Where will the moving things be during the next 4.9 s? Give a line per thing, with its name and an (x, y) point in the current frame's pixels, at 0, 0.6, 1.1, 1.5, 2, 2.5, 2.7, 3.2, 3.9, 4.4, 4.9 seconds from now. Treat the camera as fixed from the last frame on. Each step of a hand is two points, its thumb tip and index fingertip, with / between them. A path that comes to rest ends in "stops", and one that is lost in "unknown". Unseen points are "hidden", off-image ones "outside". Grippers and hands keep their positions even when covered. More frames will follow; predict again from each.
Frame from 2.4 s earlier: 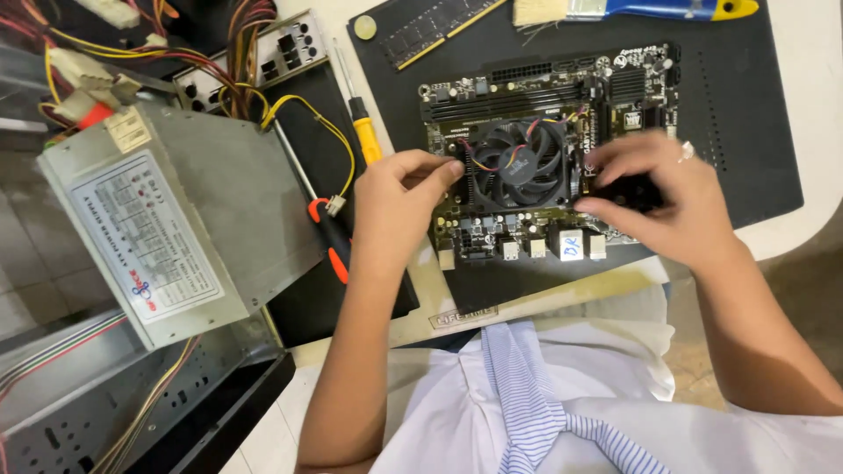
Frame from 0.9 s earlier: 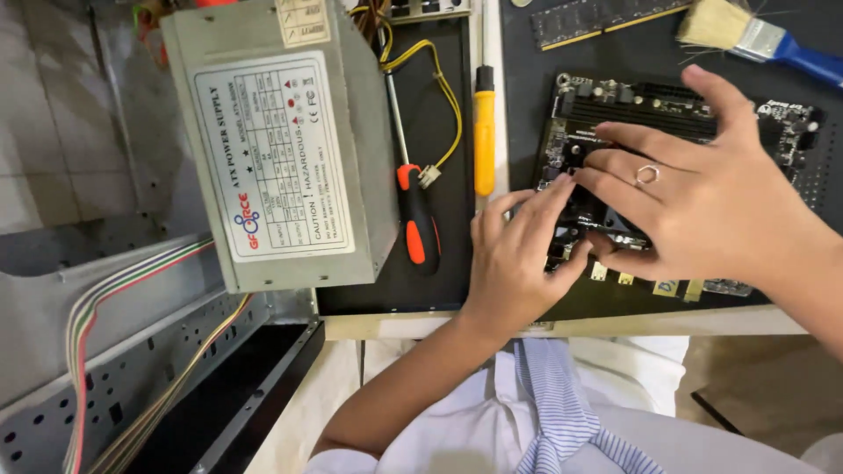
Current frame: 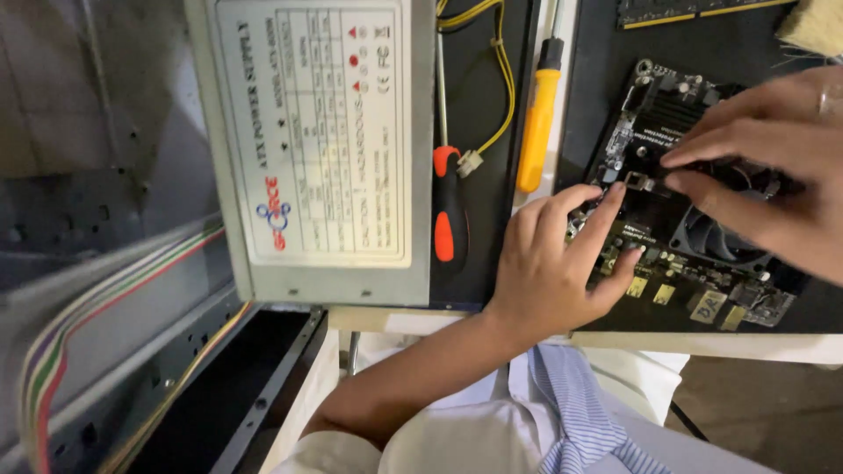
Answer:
black motherboard with CPU cooler fan: (718, 198) (743, 194) (744, 194) (737, 191) (724, 181) (713, 166) (738, 166) (675, 219) (662, 252) (808, 258) (808, 355)
left hand: (636, 248)/(622, 189) (659, 247)/(632, 184) (658, 234)/(630, 179) (651, 232)/(624, 187) (629, 222)/(614, 190) (611, 206)/(608, 157) (611, 194)/(619, 141) (617, 131)/(675, 85) (773, 164)/(677, 111) outside/(811, 140) outside
right hand: (670, 181)/(666, 163) (643, 190)/(660, 162) (644, 185)/(670, 201) (649, 182)/(664, 188) (653, 201)/(659, 203) (641, 154)/(656, 102) (656, 126)/outside (748, 112)/(795, 90) (728, 164)/(753, 151) (792, 273)/(841, 187) (765, 408)/(836, 287)

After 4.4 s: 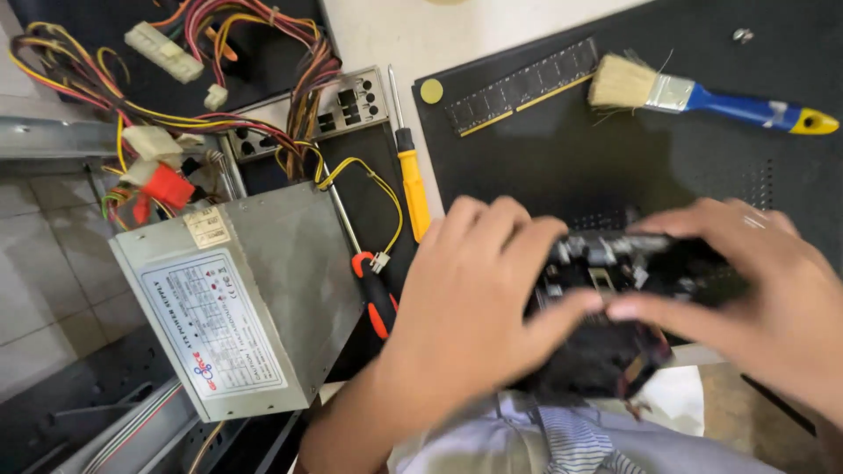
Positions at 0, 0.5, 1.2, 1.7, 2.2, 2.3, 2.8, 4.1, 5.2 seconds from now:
black motherboard with CPU cooler fan: (606, 313) (615, 397) (624, 423) (629, 416) (611, 390) (614, 395) (622, 381) (554, 330) (571, 266)
left hand: (601, 298)/(555, 235) (612, 394)/(582, 328) (609, 428)/(592, 360) (623, 409)/(598, 355) (568, 368)/(593, 387) (570, 358)/(588, 377) (573, 340)/(571, 346) (565, 316)/(557, 301) (571, 163)/(536, 137)
right hand: (618, 319)/(643, 238) (642, 436)/(677, 318) (652, 457)/(689, 346) (651, 426)/(696, 356) (628, 407)/(667, 397) (654, 426)/(667, 393) (680, 435)/(650, 369) (610, 385)/(598, 395) (735, 223)/(708, 232)

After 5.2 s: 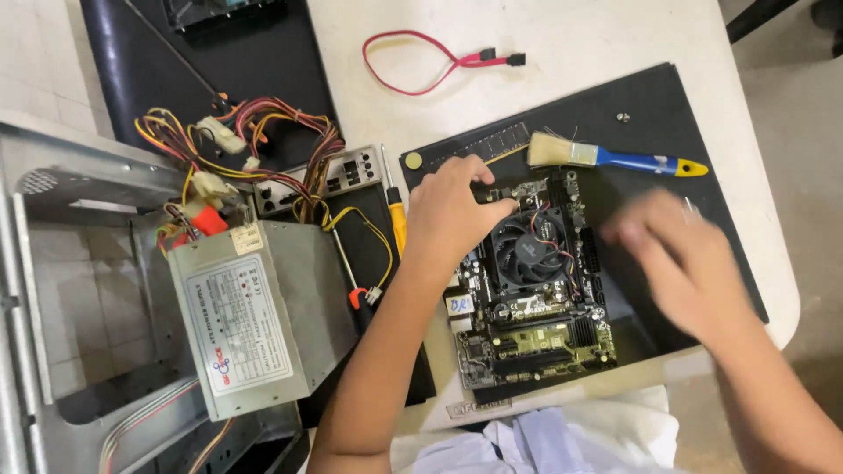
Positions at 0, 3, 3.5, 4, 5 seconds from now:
black motherboard with CPU cooler fan: (527, 283) (530, 284) hidden hidden (551, 263)
right hand: (628, 228)/(618, 242) (550, 274)/(566, 271) (638, 305)/(650, 301) (594, 181)/(605, 190) unknown

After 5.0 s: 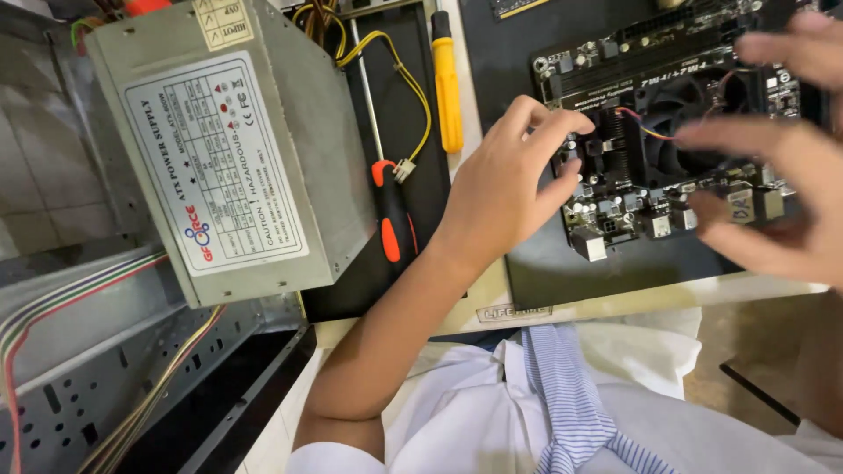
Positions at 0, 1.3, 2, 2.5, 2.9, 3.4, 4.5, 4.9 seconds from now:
black motherboard with CPU cooler fan: (692, 132) (695, 107) (685, 132) (677, 125) (684, 134) (682, 137) (699, 130) (701, 133)
left hand: (573, 160)/(585, 133) (577, 153)/(576, 152) (585, 159)/(570, 161) (569, 156)/(574, 158) (563, 165)/(571, 163) (564, 149)/(573, 164) (591, 180)/(579, 188) (600, 188)/(590, 183)

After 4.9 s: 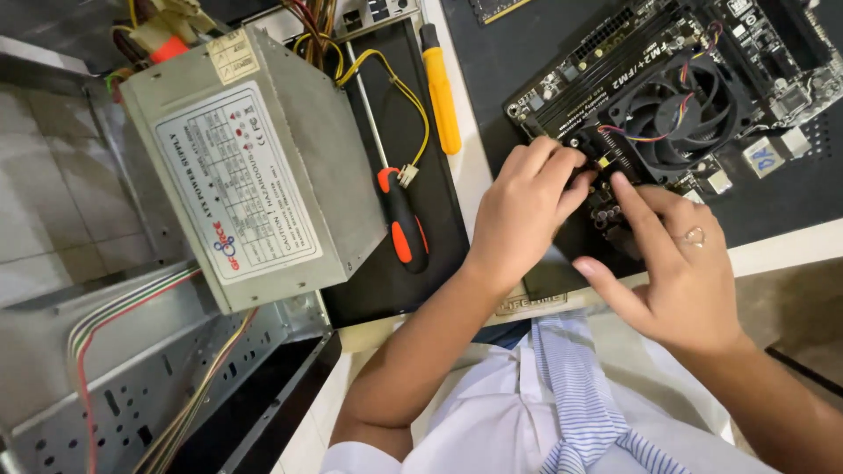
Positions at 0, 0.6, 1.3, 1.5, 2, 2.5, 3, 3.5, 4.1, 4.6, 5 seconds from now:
black motherboard with CPU cooler fan: (672, 112) (677, 110) (699, 124) (718, 127) (731, 140) (738, 142) (725, 153) (716, 154) (726, 156) (713, 156) (708, 160)
left hand: (585, 174)/(575, 170) (582, 159)/(586, 101) (664, 213)/(629, 145) (683, 211)/(678, 129) (687, 216)/(708, 108) (690, 213)/(688, 99) (679, 213)/(665, 98) (675, 207)/(664, 109) (679, 210)/(668, 110) (682, 213)/(673, 95) (681, 211)/(675, 104)
right hand: (585, 261)/(619, 179) (562, 236)/(611, 163) (666, 261)/(685, 225) (712, 239)/(710, 220) (727, 237)/(713, 221) (729, 222)/outside (709, 214)/(821, 124) (691, 215)/(787, 145) (708, 221)/(813, 134) (701, 211)/(781, 161) (702, 212)/(774, 168)

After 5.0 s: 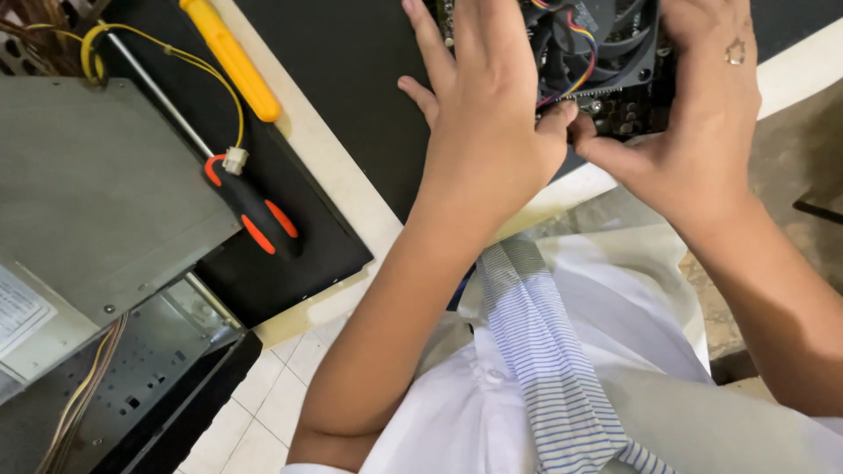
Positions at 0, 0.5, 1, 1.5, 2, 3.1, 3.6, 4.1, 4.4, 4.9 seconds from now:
black motherboard with CPU cooler fan: (573, 33) (578, 43) (592, 21) outside outside outside outside outside outside outside
left hand: (569, 108)/outside (568, 104)/outside (566, 124)/outside (677, 141)/outside (481, 137)/outside (335, 98)/outside (326, 92)/outside (317, 88)/outside (169, 84)/outside (93, 78)/outside
right hand: (587, 104)/(652, 20) (588, 102)/(655, 26) (590, 106)/outside outside outside outside outside outside outside (428, 464)/outside

